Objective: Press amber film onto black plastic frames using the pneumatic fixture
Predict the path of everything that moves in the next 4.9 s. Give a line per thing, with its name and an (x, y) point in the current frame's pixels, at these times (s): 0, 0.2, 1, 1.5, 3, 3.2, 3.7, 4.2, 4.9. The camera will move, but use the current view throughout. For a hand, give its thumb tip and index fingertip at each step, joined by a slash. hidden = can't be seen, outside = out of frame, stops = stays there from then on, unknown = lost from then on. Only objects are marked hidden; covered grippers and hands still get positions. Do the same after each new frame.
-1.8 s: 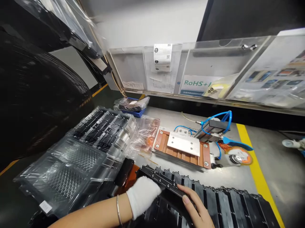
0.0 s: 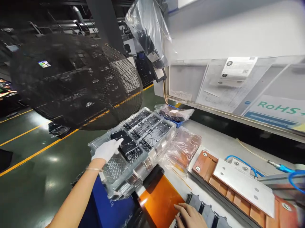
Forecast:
amber film sheet: (161, 201) (161, 201) (168, 197) (194, 195) outside outside (240, 210) (246, 184) (243, 183)
left hand: (123, 142)/(117, 150) (135, 173)/(131, 184) (164, 187)/(165, 188) (182, 202)/(186, 201) (165, 178)/(167, 170) (202, 195)/(206, 196) (221, 187)/(217, 191) (223, 167)/(215, 170) (221, 163)/(217, 165)

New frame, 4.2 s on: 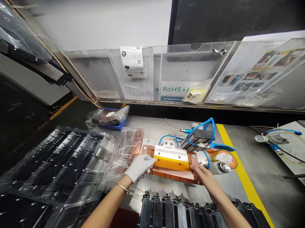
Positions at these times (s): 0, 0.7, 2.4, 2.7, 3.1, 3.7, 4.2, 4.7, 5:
black plastic frame: hidden hidden (189, 198) (171, 180) (170, 164) (171, 166) (171, 165) (171, 161) (172, 160)
left hand: (155, 160)/(152, 166) (155, 155)/(152, 159) (187, 208)/(191, 202) (165, 185)/(169, 181) (165, 192)/(162, 180) (181, 197)/(178, 185) (173, 187)/(172, 179) (173, 176)/(174, 175) (183, 173)/(176, 154)
right hand: (190, 166)/(194, 175) (186, 159)/(190, 164) outside/(190, 214) (173, 198)/(167, 191) (170, 176)/(165, 172) (190, 193)/(187, 181) (200, 193)/(194, 182) (211, 197)/(205, 185) (210, 184)/(206, 172)

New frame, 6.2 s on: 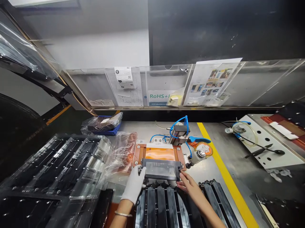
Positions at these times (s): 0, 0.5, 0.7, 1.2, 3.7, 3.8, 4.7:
black plastic frame: (161, 170) (160, 183) (160, 179) (161, 165) (156, 207) (155, 207) (168, 207)
left hand: (145, 168)/(143, 166) (142, 177)/(137, 175) (144, 171)/(139, 170) (151, 166)/(142, 162) (116, 177)/(124, 179) (116, 176)/(124, 179) (147, 207)/(158, 202)
right hand: (180, 172)/(178, 171) (192, 187)/(184, 186) (188, 164)/(186, 165) (184, 173)/(180, 170) (203, 224)/(180, 195) (197, 223)/(177, 192) (188, 214)/(181, 203)

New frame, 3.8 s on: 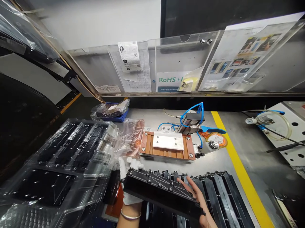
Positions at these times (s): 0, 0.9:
black plastic frame: (162, 192) (175, 193)
left hand: (123, 160)/(131, 163) (153, 190)/(164, 187)
right hand: (207, 214)/(185, 180) (196, 203)/(188, 190)

